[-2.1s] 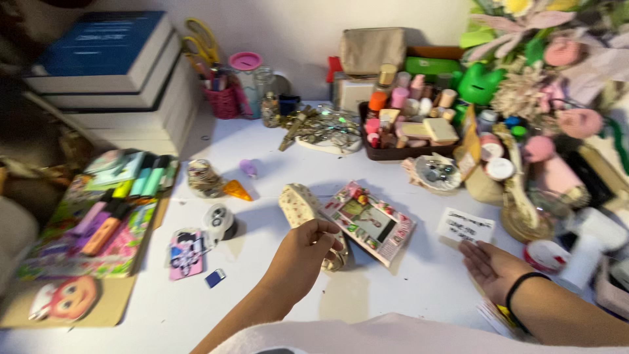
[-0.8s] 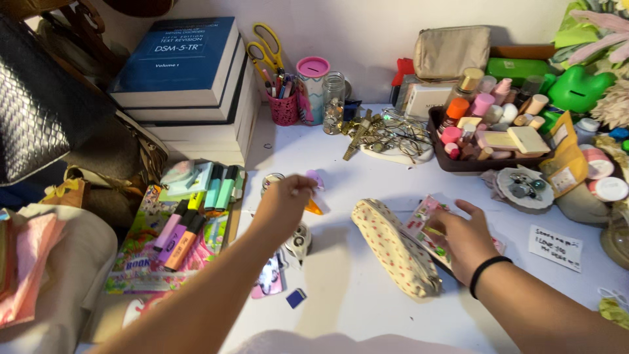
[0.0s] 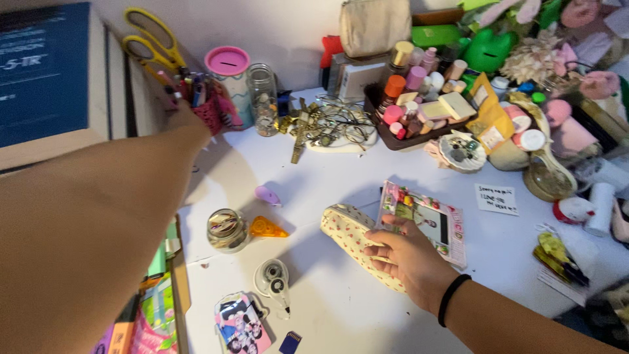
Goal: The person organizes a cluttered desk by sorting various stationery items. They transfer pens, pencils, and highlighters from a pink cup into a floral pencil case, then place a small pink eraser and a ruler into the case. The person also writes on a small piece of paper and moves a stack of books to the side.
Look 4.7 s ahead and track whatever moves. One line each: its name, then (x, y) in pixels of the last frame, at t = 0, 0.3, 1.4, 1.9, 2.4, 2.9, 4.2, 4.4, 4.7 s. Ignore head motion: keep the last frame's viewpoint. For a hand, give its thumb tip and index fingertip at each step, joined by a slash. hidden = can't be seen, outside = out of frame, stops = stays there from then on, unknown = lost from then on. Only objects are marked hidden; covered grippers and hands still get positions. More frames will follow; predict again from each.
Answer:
pink lattice pen cup: (206, 114) (212, 130) (372, 278) (380, 287) (359, 288) stops
floral pencil case: (362, 243) (359, 238) (435, 254) (490, 277) outside outside (463, 256) (479, 257) (521, 262)
blue pencil: hidden hidden hidden hidden hidden (386, 324) (494, 240) (478, 235) (507, 248)
yellow pencil: hidden hidden (511, 344) (511, 344) outside hidden (346, 264) stops
left hand: (207, 122)/(191, 106) (202, 126)/(188, 114) (399, 307)/(382, 297) (413, 340)/(407, 314) (365, 320)/(354, 312) (351, 301)/(348, 292) (519, 278)/(505, 266) (501, 272)/(482, 271) (520, 275)/(500, 276)
right hand: (374, 238)/(382, 222) (375, 243)/(376, 233) (477, 257)/(460, 244) (482, 302)/(460, 281) (444, 318)/(434, 304) outside/(395, 337) (475, 246)/(469, 234) (487, 258)/(481, 250) (524, 275)/(519, 263)

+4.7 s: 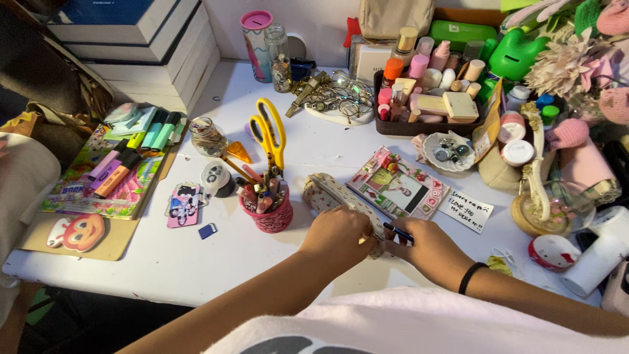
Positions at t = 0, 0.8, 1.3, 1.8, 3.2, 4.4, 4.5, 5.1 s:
floral pencil case: (341, 205) (378, 243) (390, 250) (380, 242) (341, 243) (342, 246) (337, 247) (342, 244)
blue pencil: (399, 233) (454, 246) (427, 222) (409, 214) (281, 207) stops
bunch of assorted pens and highlighter: hidden hidden (389, 241) (389, 241) (330, 230) (362, 239) (363, 221) (349, 168)
left hand: (373, 240)/(361, 239) (319, 214)/(312, 216) (347, 261)/(360, 249) (342, 246)/(347, 242) (318, 229)/(321, 220) (319, 225)/(318, 219) (308, 227)/(306, 221) (287, 249)/(283, 233)
right hand: (381, 245)/(392, 241) (435, 258)/(432, 244) (406, 227)/(412, 224) (394, 221)/(403, 227) (335, 249)/(327, 214) (359, 259)/(357, 231) (352, 244)/(355, 231) (333, 170)/(333, 172)

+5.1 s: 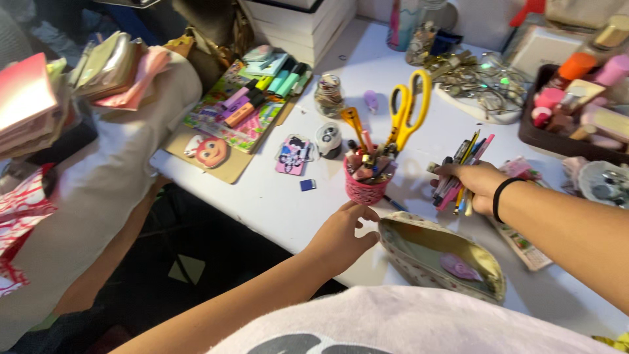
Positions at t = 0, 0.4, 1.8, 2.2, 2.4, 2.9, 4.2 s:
floral pencil case: (440, 258) (442, 256) (456, 268) (459, 276) (433, 272) stops
blue pencil: (392, 203) (392, 203) (392, 203) (392, 203) (392, 203) (379, 199) (255, 121)
yellow pencil: hidden hidden hidden hidden hidden (345, 136) (291, 74)
yellow and black striped pencil: (470, 149) hidden (439, 181) (439, 181) hidden hidden hidden
bunch of assorted pens and highlighter: (462, 174) (428, 179) stops
pink and black pen: (480, 152) hidden (426, 164) (426, 164) (426, 164) (426, 164) hidden
left hand: (377, 239)/(375, 221) (383, 238)/(386, 230) (436, 226)/(433, 217) (408, 271)/(422, 265) (384, 247)/(392, 245) (307, 193)/(316, 192) (271, 71)/(275, 80)
right hand: (440, 170)/(439, 172) (452, 162)/(447, 166) (525, 295)/(516, 261) (514, 276)/(508, 256) (462, 230)/(460, 222) (409, 223)/(415, 216) (361, 170)/(359, 160)

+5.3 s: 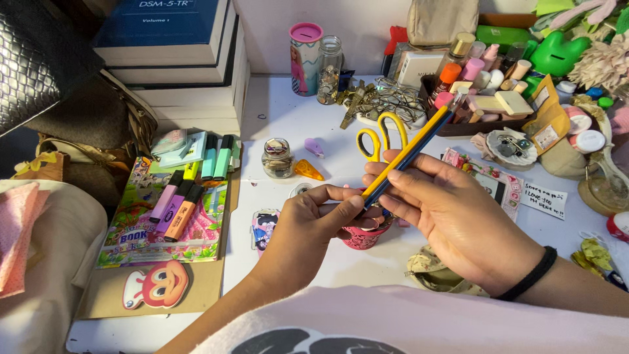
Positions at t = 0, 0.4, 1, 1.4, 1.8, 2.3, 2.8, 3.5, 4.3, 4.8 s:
blue pencil: (410, 157) (420, 158) (396, 169) (369, 178) (380, 173) (406, 166) (429, 183) (408, 152) (349, 154) hidden
yellow pencil: (404, 152) (409, 157) (378, 178) (356, 187) (366, 183) (390, 174) (421, 176) (390, 159) (334, 157) hidden
yellow and black striped pencil: hidden hidden hidden (419, 181) (425, 168) (421, 165) (437, 175) (407, 149) (348, 152) (338, 133)
yellow pencil: (445, 195) (445, 195) (445, 195) (445, 195) (445, 195) (445, 195) (445, 195) (445, 195) (448, 164) (409, 151)
left hand: (356, 198)/(363, 202) (374, 203)/(375, 205) (393, 194)/(399, 206) (372, 200)/(377, 212) (380, 193)/(386, 205) (399, 193)/(404, 203) (407, 215)/(415, 219) (402, 184)/(398, 207) (358, 181)/(368, 201) (348, 164)/(357, 181)
right hand: (402, 174)/(382, 165) (407, 173)/(386, 171) (431, 159)/(421, 165) (420, 195)/(426, 197) (426, 182)/(421, 188) (418, 196)/(403, 195) (417, 194)/(407, 202) (472, 184)/(468, 188) (451, 195)/(453, 194) (399, 165)/(396, 161)

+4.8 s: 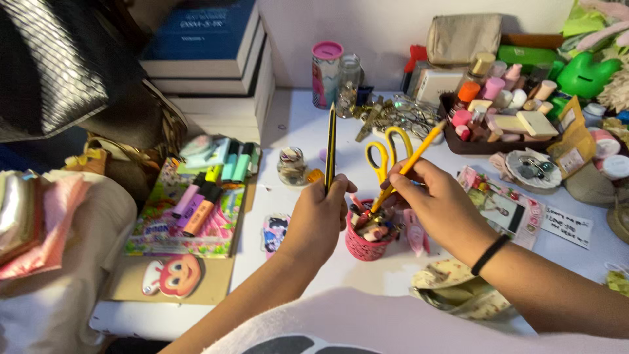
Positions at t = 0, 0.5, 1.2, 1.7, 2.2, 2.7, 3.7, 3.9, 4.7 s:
floral pencil case: (460, 289) (460, 289) (460, 289) (463, 281) (467, 273) (446, 268) (452, 275) (445, 277) (447, 273)
blue pencil: hidden hidden hidden (533, 262) (550, 258) (501, 258) (467, 280) (461, 271) (455, 256)
yellow pencil: hidden hidden hidden (518, 255) (528, 246) (505, 261) (468, 285) (463, 282) (449, 264)
yellow and black striped pencil: (330, 149) (271, 172) (351, 184) (530, 255) (568, 246) (527, 262) hidden hidden (470, 259)
yellow pencil: (407, 168) (371, 201) hidden hidden hidden (385, 199) stops
left hand: (342, 178)/(352, 195) (306, 197)/(318, 214) (382, 217)/(388, 237) (471, 291)/(456, 293) (455, 275)/(459, 263) (430, 277)/(440, 245) (435, 280)/(437, 257) (430, 302)/(443, 277) (416, 292)/(413, 274)
right hand: (394, 181)/(392, 177) (385, 174)/(381, 174) (400, 214)/(388, 216) (523, 266)/(506, 265) (504, 264)/(513, 267) (481, 270)/(469, 263) (463, 295)/(432, 273) (468, 282)/(442, 262) (486, 303)/(485, 291)

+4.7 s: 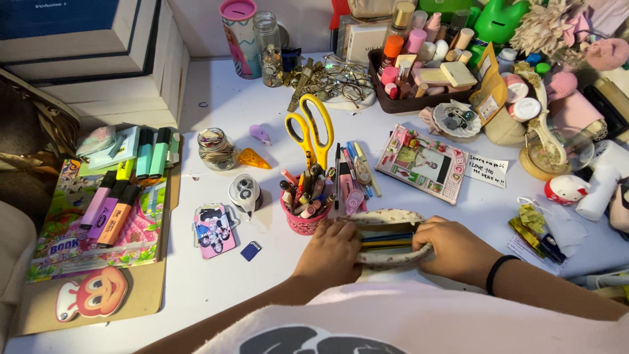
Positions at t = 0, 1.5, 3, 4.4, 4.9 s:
pink and black pen: (349, 165) hidden hidden (411, 130) (376, 150)
left hand: (357, 266)/(354, 248) (332, 262)/(326, 261) (265, 261)/(262, 270) (276, 246)/(278, 253) (279, 209)/(276, 208)
right hand: (420, 265)/(419, 254) (369, 181)/(373, 177) (346, 165)/(343, 164) (402, 156)/(407, 153) (373, 177)/(389, 175)

